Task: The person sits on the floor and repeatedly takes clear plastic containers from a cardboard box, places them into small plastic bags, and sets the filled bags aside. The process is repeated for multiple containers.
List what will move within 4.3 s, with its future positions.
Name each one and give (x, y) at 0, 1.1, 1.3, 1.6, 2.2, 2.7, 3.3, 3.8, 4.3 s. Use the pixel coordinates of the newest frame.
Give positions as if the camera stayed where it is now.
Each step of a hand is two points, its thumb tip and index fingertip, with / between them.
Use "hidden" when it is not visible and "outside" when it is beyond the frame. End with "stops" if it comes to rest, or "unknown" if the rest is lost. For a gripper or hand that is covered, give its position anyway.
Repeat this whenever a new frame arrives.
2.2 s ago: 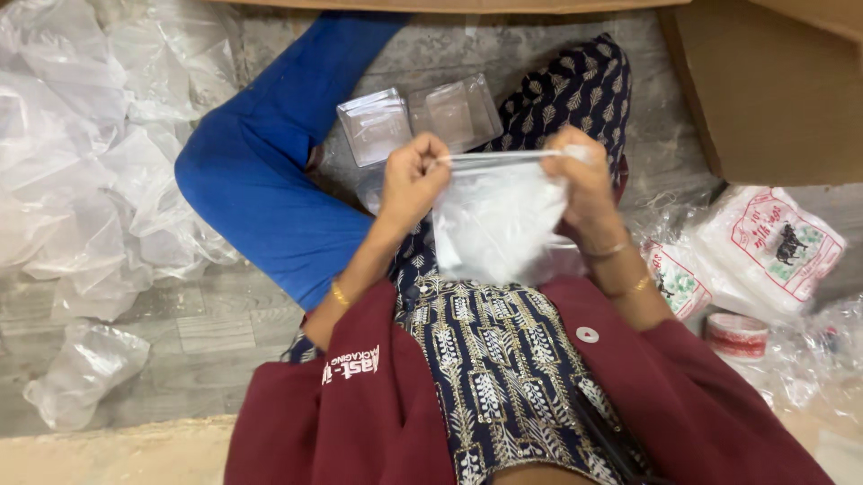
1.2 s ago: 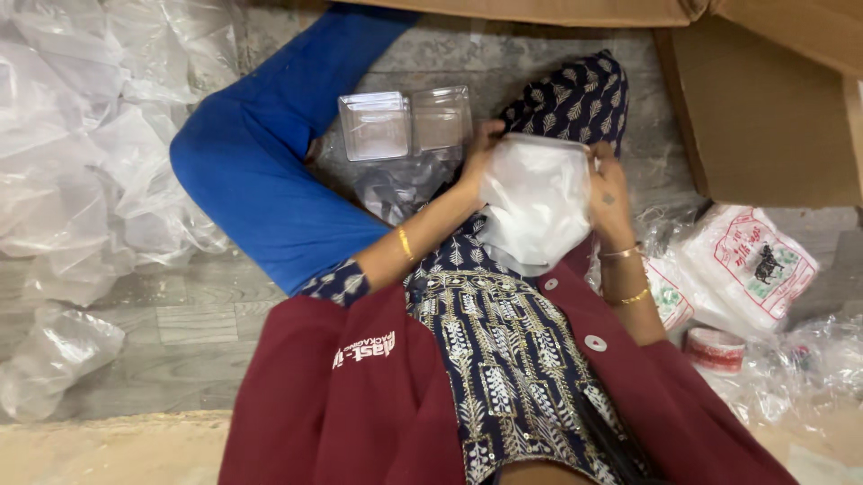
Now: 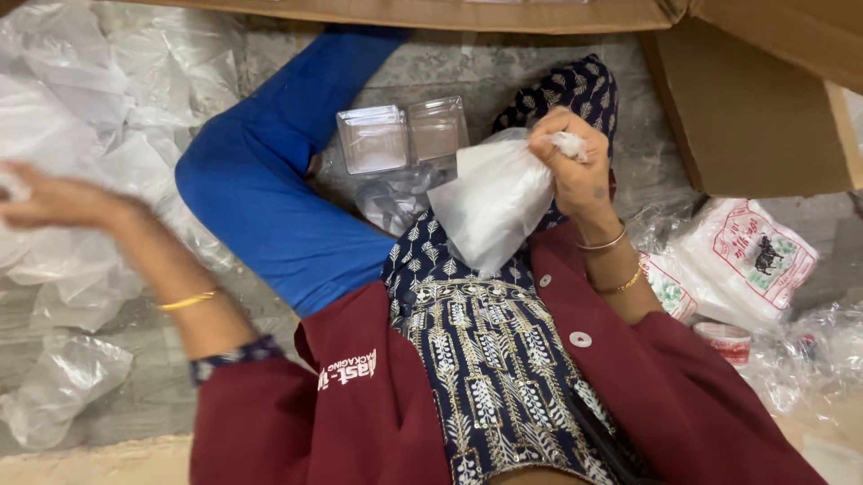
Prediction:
bunch of thin white plastic bags: (496, 199) (459, 236) (427, 211) (429, 188) (490, 202) (530, 137) (510, 157) (480, 195) (485, 191)
clear plastic container: (372, 139) (372, 139) (372, 139) (377, 139) (439, 210) hidden hidden hidden hidden
small clear plastic bag: hidden (446, 215) (416, 190) (412, 172) (473, 193) (149, 120) hidden hidden hidden
left hand: outside (388, 170)/(377, 160) (352, 157)/(335, 143) (350, 148)/(351, 143) (447, 150)/(460, 142) (60, 113)/(83, 97) (175, 106)/(190, 83) (481, 151)/(475, 134) (495, 158)/(485, 142)
right hand: (528, 143)/(536, 140) (502, 147)/(506, 161) (445, 145)/(451, 145) (423, 147)/(422, 137) (496, 109)/(500, 132) (571, 114)/(578, 59) (552, 119)/(564, 113) (511, 138)/(523, 130) (509, 140)/(514, 135)

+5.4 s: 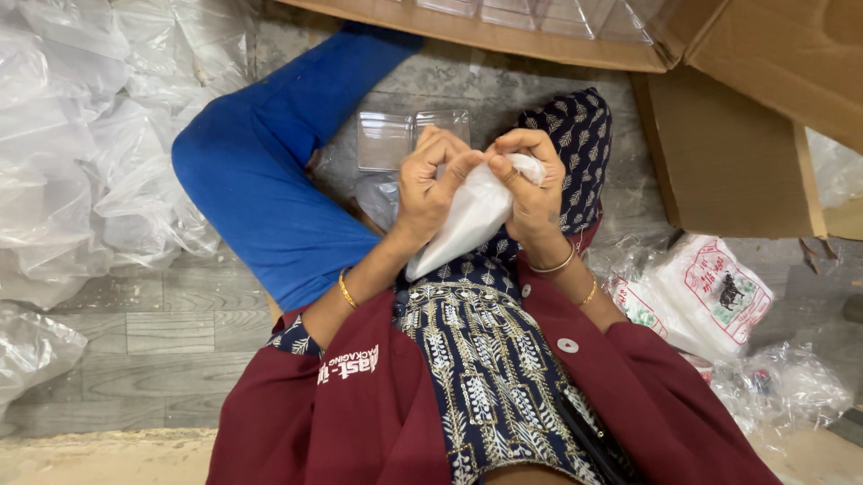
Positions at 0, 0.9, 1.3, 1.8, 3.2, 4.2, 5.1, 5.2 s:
bunch of thin white plastic bags: (469, 216) (447, 242) (417, 209) (419, 208) (472, 193) (476, 176) (468, 195) (472, 196)
clear plastic container: (386, 140) (386, 140) (386, 140) (398, 120) hidden hidden hidden hidden
small clear plastic bag: hidden (437, 215) (400, 191) (408, 177) hidden hidden hidden hidden
small clear plastic bag: hidden hidden hidden hidden hidden (476, 237) (511, 255) (532, 236)
left hand: (483, 161)/(472, 169) (386, 181)/(378, 154) (350, 158)/(352, 138) (353, 137)/(353, 133) unknown
right hand: (494, 160)/(504, 150) (484, 173)/(489, 184) (425, 171)/(430, 154) (443, 136)/(442, 124) (505, 139)/(519, 139) (498, 145)/(506, 152) (500, 149)/(507, 159) (494, 156)/(505, 165)

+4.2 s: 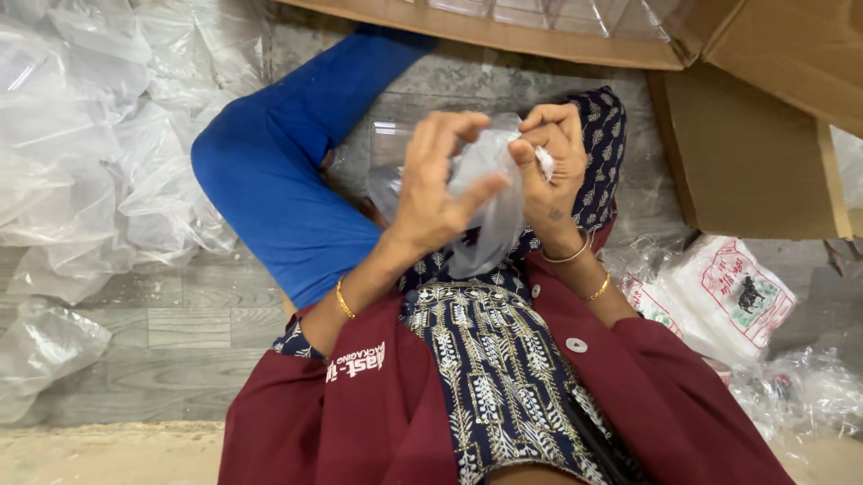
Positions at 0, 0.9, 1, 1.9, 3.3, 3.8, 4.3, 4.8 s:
bunch of thin white plastic bags: (488, 175) (480, 194) (484, 195) (496, 201) (501, 202) (473, 247) (466, 189) (548, 221)
clear plastic container: (455, 128) (455, 128) (455, 128) (455, 128) (455, 128) (455, 128) (461, 149) (570, 175)
small clear plastic bag: (488, 236) (524, 255) (544, 236) (556, 228) (547, 250) (464, 227) (461, 162) (571, 175)
left hand: (482, 178)/(472, 144) (464, 172)/(468, 146) (489, 186)/(483, 152) (505, 183)/(497, 165) (500, 198)/(490, 186) (417, 195)/(417, 192) (419, 145)/(420, 137) (529, 172)/(543, 154)
right hand: (511, 144)/(519, 151) (513, 147)/(520, 158) (507, 155)/(518, 164) (508, 161)/(516, 161) (517, 153)/(513, 163) (513, 187)/(524, 199) (490, 158)/(494, 148) (596, 174)/(587, 179)

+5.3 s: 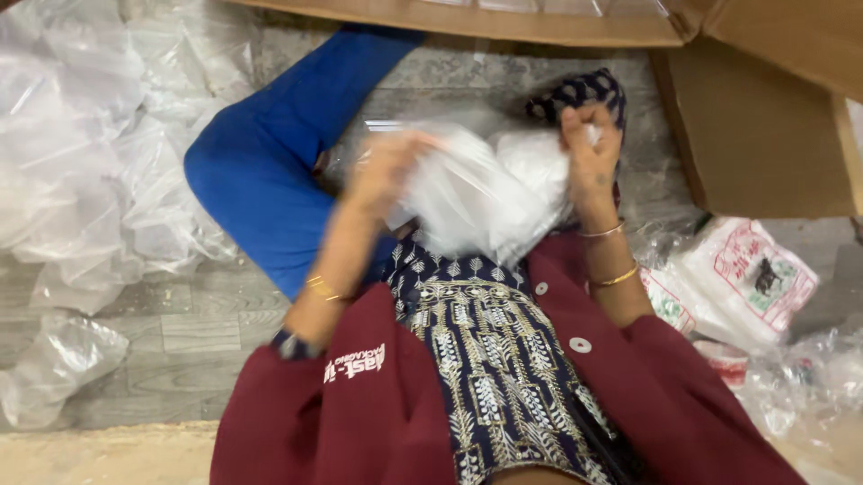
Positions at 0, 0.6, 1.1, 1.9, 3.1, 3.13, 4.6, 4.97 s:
bunch of thin white plastic bags: (533, 182) (552, 205) (557, 194) (534, 189) (535, 224) (533, 222) (559, 215) (548, 211)
small clear plastic bag: (452, 189) (62, 101) hidden hidden hidden hidden hidden hidden
clear plastic container: (389, 138) (389, 138) (385, 145) hidden hidden hidden (561, 180) (542, 216)
small clear plastic bag: hidden hidden (632, 218) (563, 220) (533, 213) (531, 215) (562, 187) (547, 212)
left hand: (407, 146)/(427, 144) (143, 115)/(114, 120) (393, 177)/(392, 125) (523, 175)/(514, 146) (553, 180)/(549, 166) (545, 178)/(544, 166) (528, 153)/(527, 148) (548, 162)/(558, 168)
right hand: (564, 116)/(571, 126) (621, 144)/(623, 149) (638, 174)/(638, 154) (553, 155)/(564, 163) (569, 134)/(557, 155) (573, 132)/(559, 154) (583, 165)/(582, 162) (560, 128)/(567, 122)

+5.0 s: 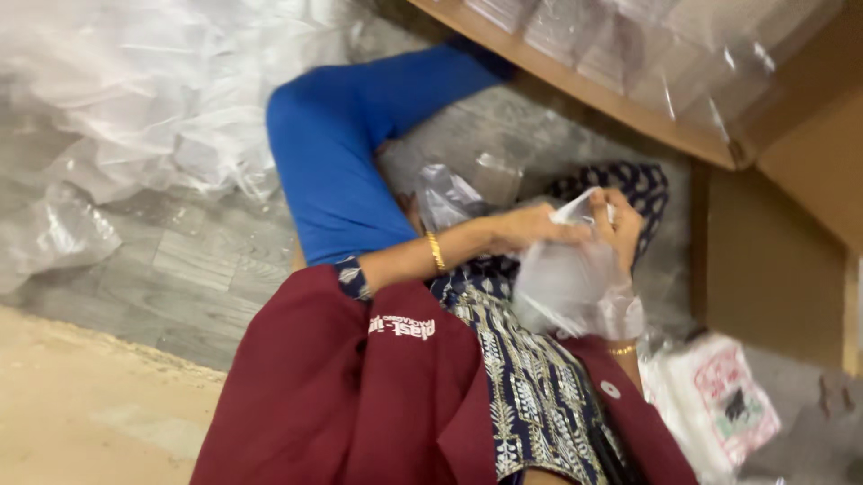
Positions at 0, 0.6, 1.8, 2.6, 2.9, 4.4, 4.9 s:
bunch of thin white plastic bags: (560, 276) (558, 238) (582, 221) (512, 242) (499, 249) (570, 316) (528, 257)
crumpled clear plastic wrapper: (448, 198) (448, 198) (448, 198) (448, 198) (448, 198) (448, 198) (500, 194)
clear plastic container: (496, 178) (496, 178) (496, 178) (496, 178) (500, 185) (620, 254) (416, 151)
small clear plastic bag: hidden (641, 292) (597, 298) (496, 206) (489, 202) (606, 258) (389, 145)
left hand: (579, 231)/(584, 240) outside (584, 241)/(576, 219) (471, 177)/(471, 171) (468, 178)/(472, 167) (561, 231)/(569, 217) (323, 88)/(353, 106)
right hand: (596, 206)/(604, 203) (616, 228)/(630, 209) (617, 206)/(598, 228) (534, 196)/(536, 192) (520, 203)/(521, 198) (618, 266)/(619, 269) (496, 168)/(505, 154)

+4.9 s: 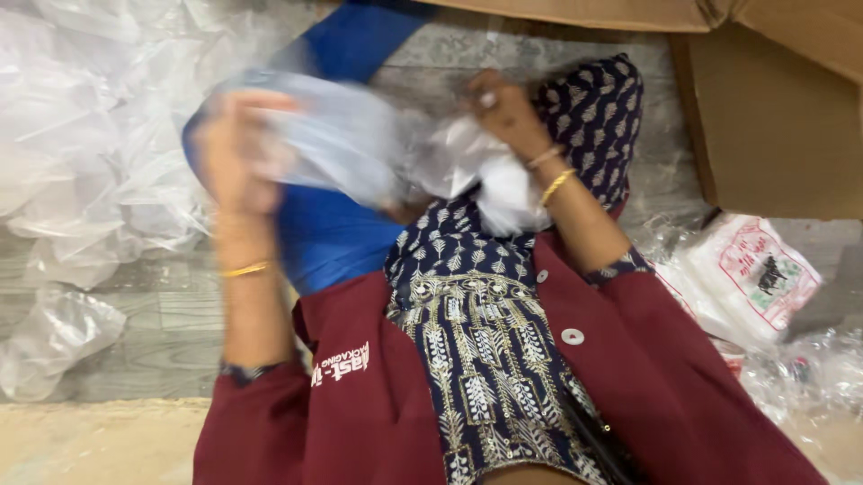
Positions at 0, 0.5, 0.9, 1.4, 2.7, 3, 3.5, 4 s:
bunch of thin white plastic bags: (510, 195) (502, 199) (515, 169) (631, 196) (578, 159) (577, 169) stops
crumpled clear plastic wrapper: (445, 151) (437, 119) (486, 81) hidden hidden hidden hidden hidden
small clear plastic bag: (326, 135) (38, 152) hidden hidden hidden hidden hidden hidden
left hand: (235, 102)/(274, 108) (35, 117)/outside (463, 95)/(474, 77) (494, 148)/(496, 140) (477, 104)/(459, 17) (464, 129)/(457, 70) outside outside
right hand: (447, 116)/(453, 97) (460, 123)/(460, 113) (532, 131)/(540, 104) (686, 135)/(694, 132) (619, 93)/(622, 86) (593, 128)/(603, 124) stops

